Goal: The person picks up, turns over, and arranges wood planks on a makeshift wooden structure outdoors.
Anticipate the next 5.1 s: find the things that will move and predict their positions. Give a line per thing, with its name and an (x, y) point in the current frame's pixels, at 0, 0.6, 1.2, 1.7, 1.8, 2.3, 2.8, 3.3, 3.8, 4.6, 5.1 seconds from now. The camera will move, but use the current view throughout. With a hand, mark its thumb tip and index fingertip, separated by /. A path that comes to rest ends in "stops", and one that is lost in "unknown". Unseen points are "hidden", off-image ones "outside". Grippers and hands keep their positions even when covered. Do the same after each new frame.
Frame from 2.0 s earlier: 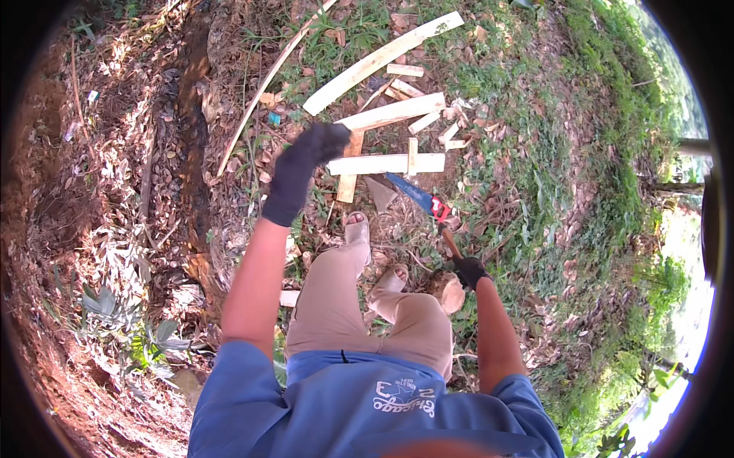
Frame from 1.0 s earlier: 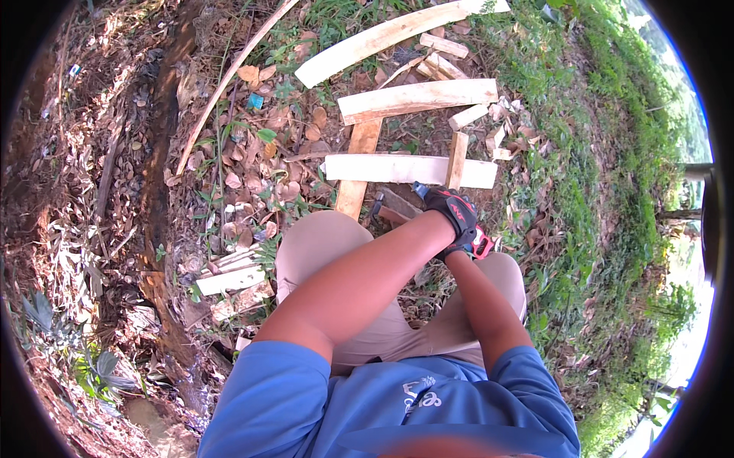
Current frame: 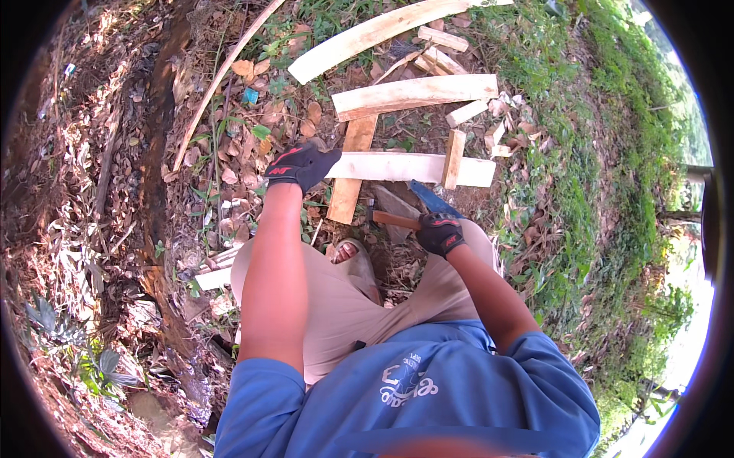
wooden-handled hammer: (397, 220) (389, 239) (407, 240) stops
short whitish wood block: (467, 112) (467, 112) (467, 112) (467, 112) (467, 111) (496, 118) (387, 171) (335, 159) (340, 160) (336, 160) (348, 149)
left hand: (341, 154)/(316, 156) (373, 139)/(346, 141) (384, 142)/(353, 138) (363, 155)/(329, 151) (356, 162)/(322, 159) (369, 163)/(334, 157) (301, 127)/(267, 134) (302, 167)/(278, 181) (328, 150)/(294, 156) (356, 167)/(316, 159) (364, 160)/(324, 149)
right hand: (416, 232)/(423, 227) (411, 238)/(416, 234) (418, 209)/(426, 197) (458, 114)/(464, 131) (449, 107)/(455, 121) (497, 124)/(493, 130) (372, 193)/(379, 190) (333, 181)/(352, 167) (380, 174)/(392, 152) (414, 181)/(419, 153) (439, 177)/(432, 155)

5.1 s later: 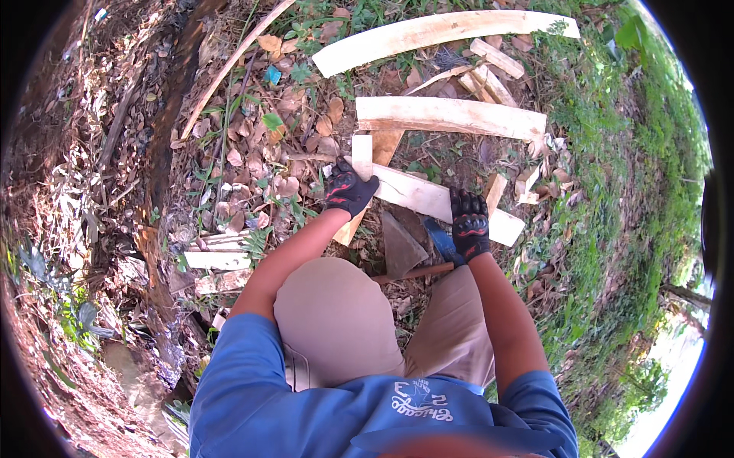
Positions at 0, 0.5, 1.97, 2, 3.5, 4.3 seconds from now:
wide white plank with a crack: (434, 200) (438, 203) (437, 202) (435, 200) (444, 203) (447, 206)
short whitish wood block: (362, 161) (386, 170) (367, 168) stops
left hand: (377, 180)/(336, 156) (393, 202)/(354, 166) (373, 196)/(354, 196) (373, 196)/(354, 195) (376, 185)/(353, 175) (378, 187)/(352, 177)
right hand: (456, 215)/(455, 189) (468, 230)/(469, 193) (470, 227)/(471, 194) (470, 226)/(470, 193) (433, 222)/(452, 183) (460, 204)/(484, 179)

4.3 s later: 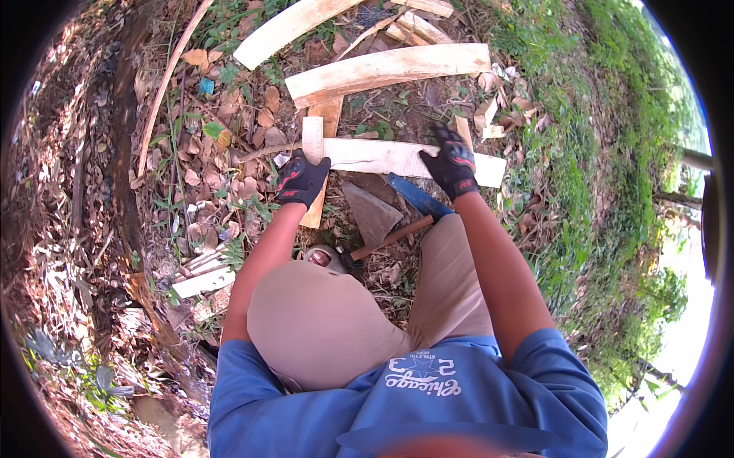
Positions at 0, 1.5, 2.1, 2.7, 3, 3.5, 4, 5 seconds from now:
wide white plank with a crack: (407, 159) (412, 132) (412, 132) (419, 132) stops
short tan wood block: (464, 140) (464, 119) (397, 127) (399, 127) (400, 134) stops
short pale wood block: (485, 113) (485, 113) (485, 113) (485, 113) (485, 113) (482, 112) (490, 110) (516, 140)
left hand: (330, 161)/(304, 158) (344, 149)/(316, 154) (345, 156)/(309, 151) (327, 161)/(299, 157) (241, 190)/(239, 187) (363, 219)/(329, 195) (369, 198)/(333, 174) (365, 193)/(332, 170)
right hand: (420, 154)/(438, 122) (451, 133)/(470, 139) (389, 150)/(409, 150) (388, 153)/(410, 146) (457, 129)/(477, 127) (476, 105)/(478, 105) (490, 102)/(490, 110) (512, 140)/(517, 135)

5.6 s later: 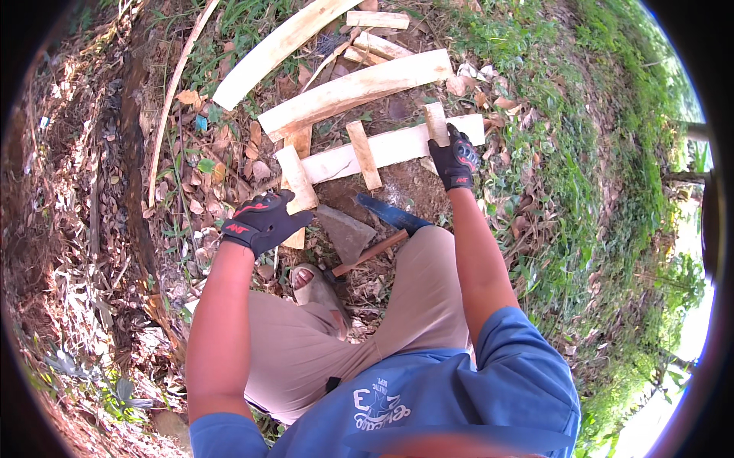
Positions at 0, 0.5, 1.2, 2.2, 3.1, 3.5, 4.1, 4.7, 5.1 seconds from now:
longer narrow wood block: (384, 48) (384, 48) (384, 48) (384, 48) (384, 48) (384, 48) (384, 48) (365, 48) (374, 34)
left hand: (309, 216)/(286, 192) (306, 223)/(282, 208) (297, 239)/(274, 216) (320, 229)/(296, 217) (322, 217)/(304, 203) (328, 208)/(309, 186) (334, 172)/(319, 149) (341, 178)/(320, 159) (341, 174)/(321, 158)
right hand: (433, 142)/(450, 126) (431, 157)/(457, 135) (434, 158)/(455, 138) (365, 170)/(384, 150) (364, 168)/(384, 148) (372, 176)/(397, 152) (403, 69)/(418, 48) (369, 69)/(373, 42) (373, 55)/(382, 21)

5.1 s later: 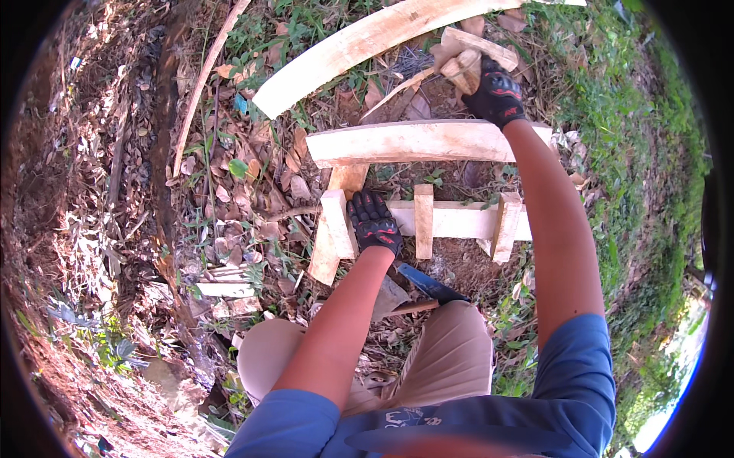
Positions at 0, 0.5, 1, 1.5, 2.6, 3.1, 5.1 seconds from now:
longer narrow wood block: (470, 66) (518, 217) (448, 282) (448, 293) (540, 346) (515, 346) (515, 346)
wood block with brown streak: (455, 74) (500, 232) (440, 273) (448, 276) (375, 259) (372, 260) hidden
pale flat-sided wood block: (482, 48) (482, 48) (482, 48) (482, 48) (482, 48) (482, 48) (468, 195)
left hand: (389, 219)/(371, 194) (390, 217)/(374, 191) (392, 214)/(376, 186) (390, 228)/(372, 185) (381, 297)/(358, 258) (377, 302)/(352, 256) (347, 394)/(341, 386)
right hand: (463, 94)/(485, 52) (517, 201)/(547, 176) (438, 263)/(477, 256) (449, 265)/(475, 254) (575, 342)/(575, 319) (515, 352)/(524, 357) (512, 163)/(518, 139)

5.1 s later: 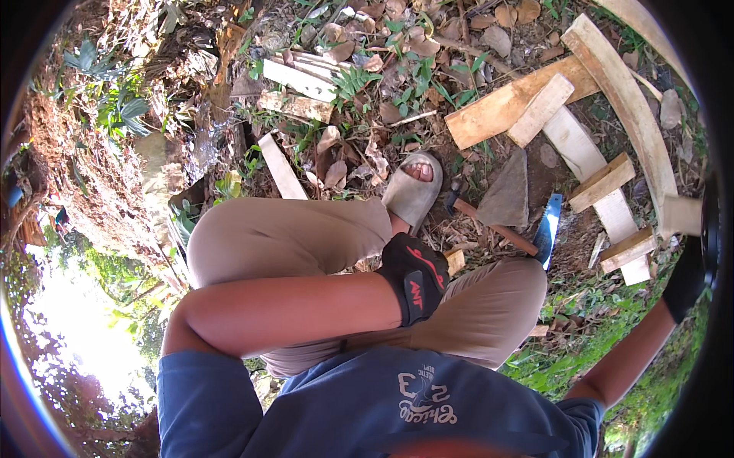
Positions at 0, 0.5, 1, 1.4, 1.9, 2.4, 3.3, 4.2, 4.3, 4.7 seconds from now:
wood block with brown streak: hidden (494, 250) (544, 299) (560, 280) (572, 242) (559, 112) (602, 295) (538, 115) (525, 118) (508, 230)
pale flat-sided wood block: (681, 215) (500, 286) (532, 315) (536, 283) (542, 247) (532, 123) (617, 304) (547, 146) (538, 145) (506, 264)
thin yellowish wood block: hidden hidden hidden (628, 301) (628, 301) (632, 277) (594, 361) (580, 315) (571, 299) (537, 282)
left hand: (415, 287)/(413, 271) (465, 283)/(459, 248) (524, 325)/(526, 297) (513, 310)/(520, 292) (536, 266)/(546, 249) (554, 160)/(547, 131) (606, 273)/(639, 287) (556, 157)/(543, 139) (540, 156)/(527, 139) (495, 269)/(481, 226)
right hand: (695, 227)/(702, 218) (509, 278)/(499, 255) (549, 320)/(557, 289) (554, 331)/(565, 290) (555, 323)/(591, 293) (616, 264)/(630, 263) (579, 350)/(591, 359) (593, 280)/(584, 269) (582, 260)/(571, 251) (532, 241)/(533, 220)

